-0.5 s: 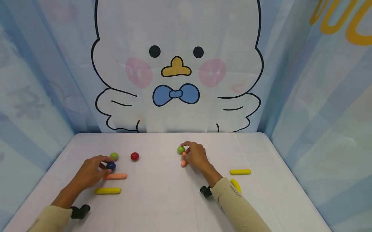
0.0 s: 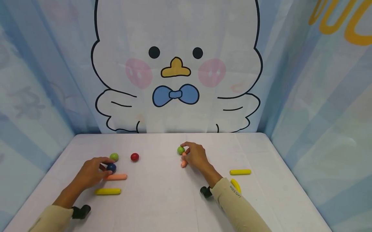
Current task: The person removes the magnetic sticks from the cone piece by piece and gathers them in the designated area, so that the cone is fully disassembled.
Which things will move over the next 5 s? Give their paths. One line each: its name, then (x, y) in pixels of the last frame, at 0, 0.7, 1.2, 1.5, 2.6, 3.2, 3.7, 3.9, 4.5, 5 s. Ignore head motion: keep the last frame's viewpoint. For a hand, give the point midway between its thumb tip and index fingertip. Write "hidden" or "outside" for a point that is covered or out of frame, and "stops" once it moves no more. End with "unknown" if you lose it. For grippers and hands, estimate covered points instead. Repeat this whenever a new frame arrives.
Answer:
green magnetic ball: (181, 151) (179, 152) (177, 156) (175, 158) (175, 161) (175, 161) (175, 161) (175, 161) (175, 162) (169, 168)
pink magnetic sticks: (184, 160) (184, 161) (185, 163) (185, 165) (187, 172) (202, 176) (212, 188) (215, 190) stops
left hand: (115, 167) (125, 156) (157, 158) (168, 160) (178, 161) (178, 161) (178, 161) (178, 161) (179, 161) (173, 167)
right hand: (183, 151) (182, 151) (183, 156) (182, 160) (184, 167) (199, 171) (208, 181) (211, 183) stops

